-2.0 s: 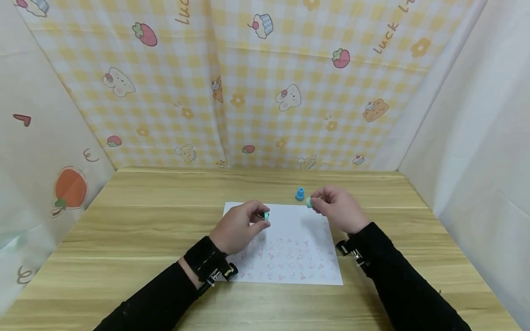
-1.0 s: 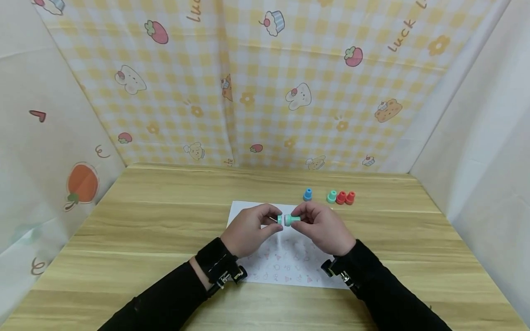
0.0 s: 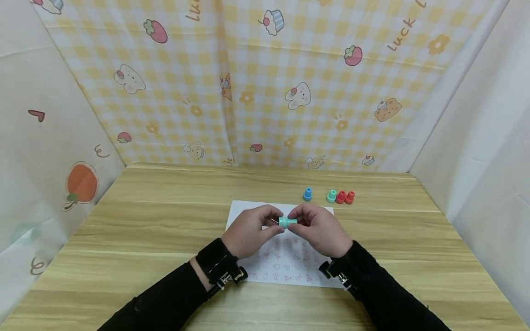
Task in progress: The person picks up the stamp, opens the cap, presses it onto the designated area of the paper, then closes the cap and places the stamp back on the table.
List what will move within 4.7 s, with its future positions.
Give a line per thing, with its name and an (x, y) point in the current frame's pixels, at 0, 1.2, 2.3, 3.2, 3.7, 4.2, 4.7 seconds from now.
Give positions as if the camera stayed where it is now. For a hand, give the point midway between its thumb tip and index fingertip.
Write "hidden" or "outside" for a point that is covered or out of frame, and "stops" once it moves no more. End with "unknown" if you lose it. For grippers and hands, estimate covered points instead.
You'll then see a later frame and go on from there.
mint green stamp: (289, 222) (287, 223) (287, 224) (317, 196) (323, 190) stops
mint green stamp cap: (281, 222) (280, 222) (279, 224) (313, 198) (321, 193) (321, 196) (321, 198)
left hand: (282, 226) (282, 227) (282, 229) (266, 217) (258, 215) (255, 215) (254, 216)
right hand: (285, 226) (284, 227) (283, 227) (315, 196) (321, 188) stops

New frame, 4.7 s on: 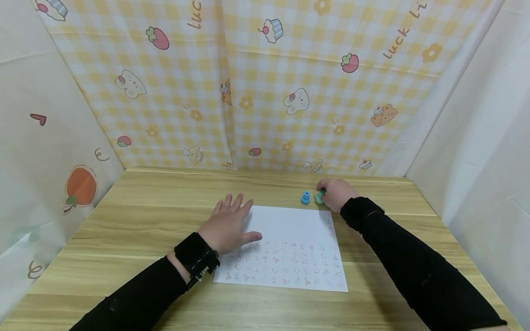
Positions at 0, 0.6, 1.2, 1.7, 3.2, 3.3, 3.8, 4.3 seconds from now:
blue stamp: (306, 197) (306, 197) (306, 197) (306, 197) (300, 196) (297, 198) (291, 206) (284, 215)
blue stamp cap: (306, 202) (306, 202) (306, 202) (306, 202) (296, 201) (295, 202) (288, 208) (279, 217)
right hand: (319, 195) (319, 196) (318, 197) (309, 195) (296, 195) (295, 197) (290, 205) (284, 216)

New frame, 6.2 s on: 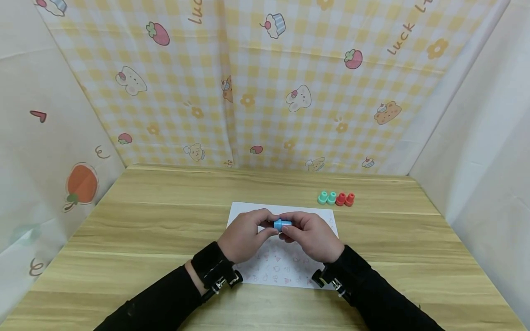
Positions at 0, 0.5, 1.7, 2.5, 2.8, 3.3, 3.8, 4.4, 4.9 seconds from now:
blue stamp: (282, 224) (282, 225) (298, 217) (327, 217) (337, 227) (336, 234) stops
blue stamp cap: (276, 224) (275, 225) (267, 219) stops
left hand: (276, 229) (276, 230) (267, 223) stops
right hand: (276, 226) (275, 227) (294, 217) (323, 219) (331, 231) (333, 239) stops

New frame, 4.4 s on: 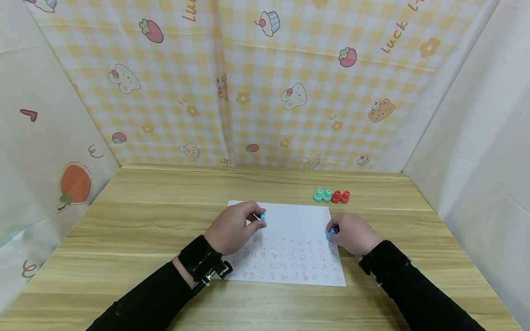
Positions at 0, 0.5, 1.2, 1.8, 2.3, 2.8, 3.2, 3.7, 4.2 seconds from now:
blue stamp: (331, 233) (332, 233) (331, 233) (330, 234) (331, 216) (308, 214) (293, 220) (289, 223) (288, 224)
blue stamp cap: (263, 217) (264, 218) (264, 218) (264, 218) (264, 218) (269, 219) (277, 220) (281, 222) (281, 224)
left hand: (263, 222) (264, 223) (265, 223) (264, 223) (264, 222) (269, 222) (277, 223) (282, 226) (283, 228)
right hand: (328, 238) (327, 238) (327, 239) (327, 239) (326, 218) (305, 216) (291, 222) (287, 226) (287, 227)

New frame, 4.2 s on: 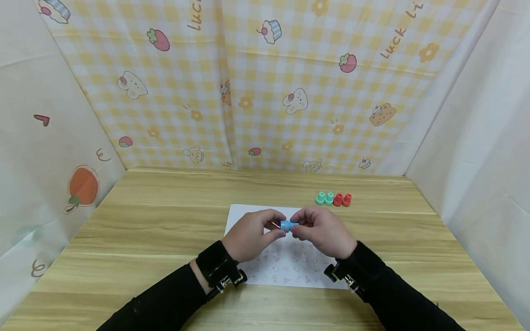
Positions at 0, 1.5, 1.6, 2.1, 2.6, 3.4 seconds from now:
blue stamp: (290, 225) (288, 229) (288, 229) (289, 225) (307, 198) (309, 194)
blue stamp cap: (282, 225) (281, 229) (281, 229) (283, 226) (302, 202) (308, 198)
left hand: (284, 229) (284, 232) (284, 233) (281, 230) (267, 221) unknown
right hand: (288, 228) (284, 233) (284, 232) (286, 226) (305, 198) (306, 192)

